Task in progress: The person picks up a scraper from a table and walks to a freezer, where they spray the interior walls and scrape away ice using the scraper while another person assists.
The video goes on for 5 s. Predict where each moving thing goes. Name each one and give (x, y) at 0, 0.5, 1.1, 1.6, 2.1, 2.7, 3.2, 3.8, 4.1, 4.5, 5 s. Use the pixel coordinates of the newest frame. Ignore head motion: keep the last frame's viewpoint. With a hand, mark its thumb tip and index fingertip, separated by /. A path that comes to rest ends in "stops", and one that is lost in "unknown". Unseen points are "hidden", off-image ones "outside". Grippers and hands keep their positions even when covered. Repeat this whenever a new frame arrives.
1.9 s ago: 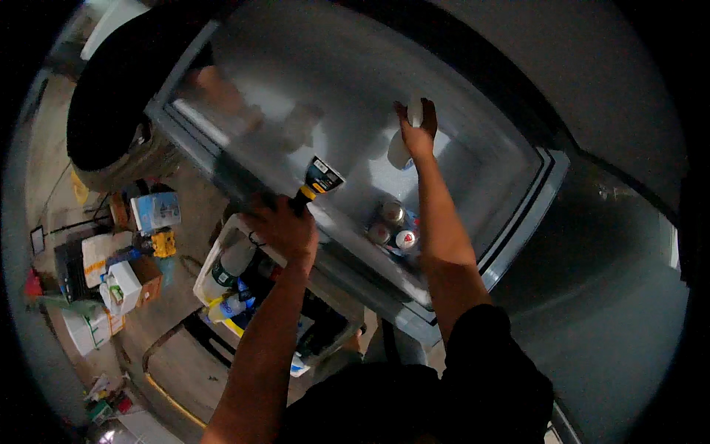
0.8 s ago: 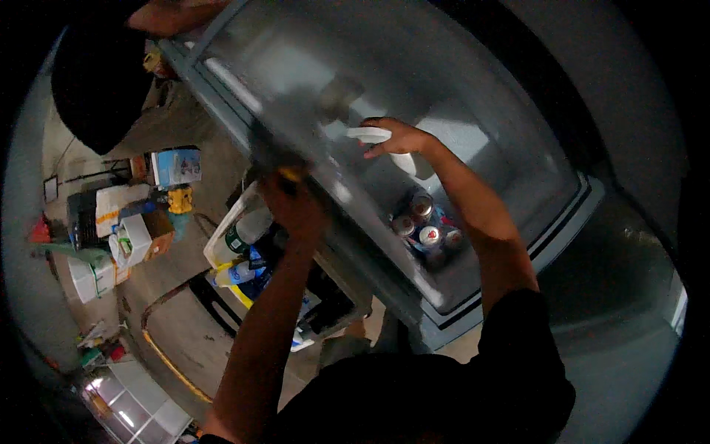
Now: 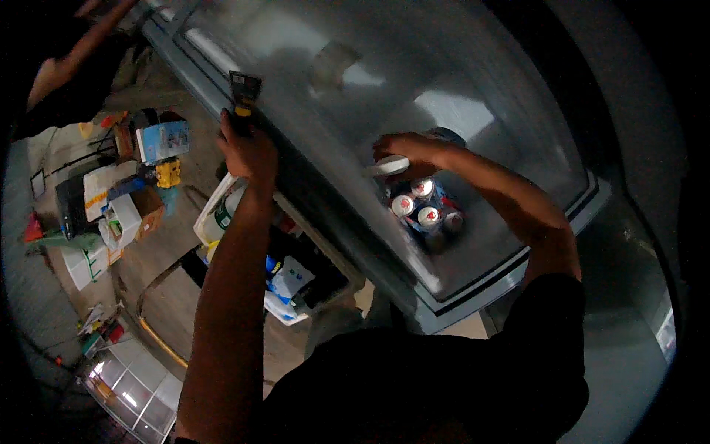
white spray bottle: (428, 145) (397, 153) (324, 75) (293, 61) (323, 48) (368, 36) (393, 74) (438, 118) (456, 147) (478, 175) (447, 150)
scraper with black and yellow handle: (243, 104) (261, 99) (255, 109) (258, 111) (272, 99) (261, 111) (253, 109) (255, 98) (241, 95) (260, 93) (250, 92)
right hand: (389, 182)/(376, 163) (380, 169)/(369, 147) (276, 74)/(282, 49) (257, 61)/(262, 37) (278, 33)/(288, 27) outside (393, 19)/(416, 24) (470, 81)/(477, 91) (507, 127)/(511, 137) (528, 171)/(535, 182) (499, 143)/(501, 149)

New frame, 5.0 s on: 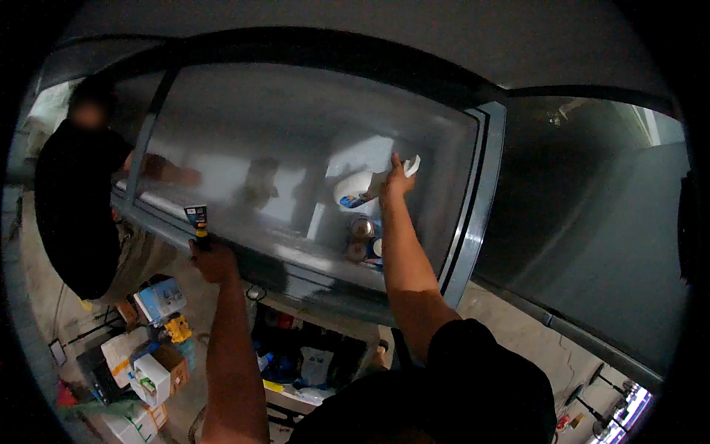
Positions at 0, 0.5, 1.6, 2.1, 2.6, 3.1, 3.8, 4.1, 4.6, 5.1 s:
white spray bottle: (362, 188) (314, 189) (393, 160) (386, 162) (393, 165) (297, 193) (302, 206) (316, 206) (302, 198) (311, 191)
right hand: (394, 152)/(402, 156) (336, 145)/(345, 145) (361, 166)/(357, 148) (353, 200)/(341, 185) (355, 197)/(345, 180) (328, 150)/(338, 152) (342, 176)/(347, 188) (356, 178)/(364, 185) (334, 160)/(345, 164) (338, 148)/(350, 152)

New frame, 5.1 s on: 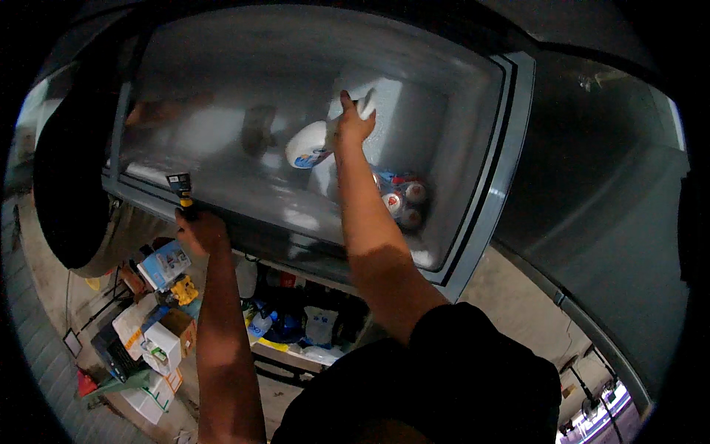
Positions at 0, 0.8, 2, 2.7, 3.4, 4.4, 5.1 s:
white spray bottle: (315, 142) (360, 120) (404, 119) (401, 119) (372, 120) (434, 167) (411, 167)
left hand: (199, 212)/(180, 207) (199, 209)/(182, 204) (200, 212)/(182, 202) (204, 215)/(184, 204) (201, 205)/(184, 205) (204, 194)/(182, 200) (199, 199)/(180, 204)
right hand: (346, 93)/(359, 98) (404, 89)/(411, 97) (445, 86)/(454, 96) (445, 80)/(448, 90) (345, 107)/(342, 92) (453, 221)/(431, 232) (428, 215)/(390, 218)

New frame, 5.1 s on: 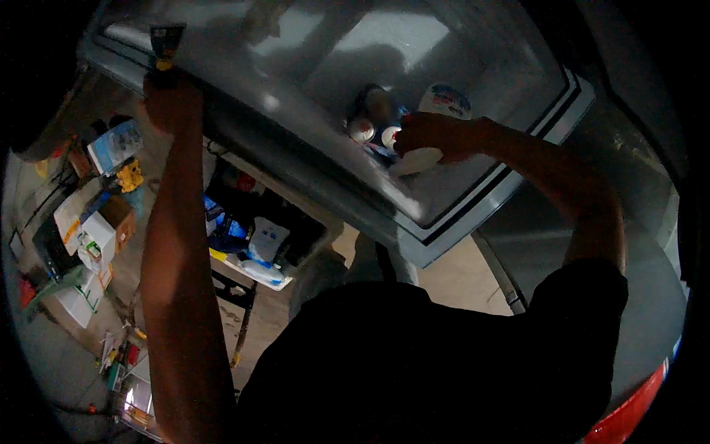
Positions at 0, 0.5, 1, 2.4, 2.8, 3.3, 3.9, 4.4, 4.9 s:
white spray bottle: (440, 114) (408, 98) (336, 75) (445, 146) (492, 414) outside (582, 437) (620, 379) hidden
scraper with black and yellow handle: (165, 57) (174, 56) (175, 60) (194, 56) (177, 105) (291, 221) (308, 261) (400, 292) (362, 330)
left hand: (180, 68)/(155, 71) (180, 81)/(158, 72) (178, 85)/(157, 73) (196, 74)/(172, 81) (198, 103)/(182, 99) (300, 223)/(303, 216) (323, 262)/(326, 256) (409, 297)/(412, 290) (382, 339)/(398, 322)
right hand: (435, 168)/(398, 156) (383, 144)/(358, 126) (327, 95)/(307, 78) (416, 113)/(445, 59) (501, 418)/(538, 388) outside outside (629, 402)/(635, 398) unknown

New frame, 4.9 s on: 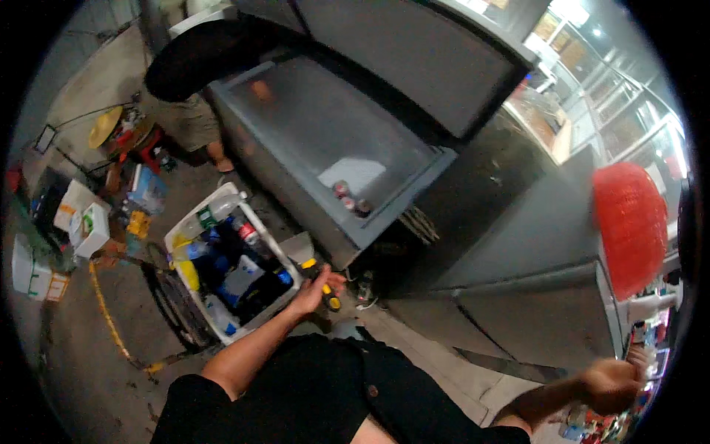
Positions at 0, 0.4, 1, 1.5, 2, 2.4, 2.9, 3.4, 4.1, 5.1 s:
scraper with black and yellow handle: (309, 266) (287, 263) (321, 191) (403, 128) (393, 118) (398, 118) (397, 118) (382, 133) (412, 132) (417, 140)
left hand: (325, 266)/(341, 281) (291, 271)/(315, 276) (262, 264)/(270, 264) (257, 142)/(245, 140) (262, 128)/(242, 137) (264, 128)/(246, 134) (265, 134)/(243, 139) (265, 125)/(243, 131) (266, 122)/(245, 130) (264, 128)/(244, 137)

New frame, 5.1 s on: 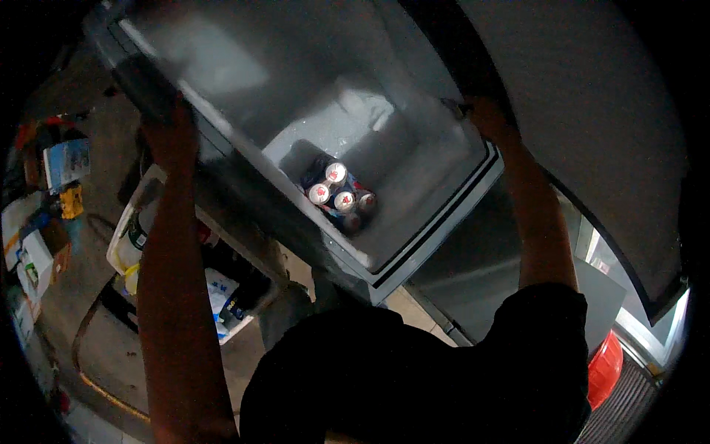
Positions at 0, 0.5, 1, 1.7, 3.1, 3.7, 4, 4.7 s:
scraper with black and yellow handle: (459, 108) (441, 145) (442, 98) (421, 85) (426, 76) (410, 66) (402, 66) (388, 103)
right hand: (469, 106)/(468, 96) (447, 147)/(444, 137) (452, 108)/(453, 97) (434, 84)/(436, 82) (432, 84)/(433, 75) (411, 67)/(417, 64) (406, 62)/(415, 59) (401, 98)/(400, 93)

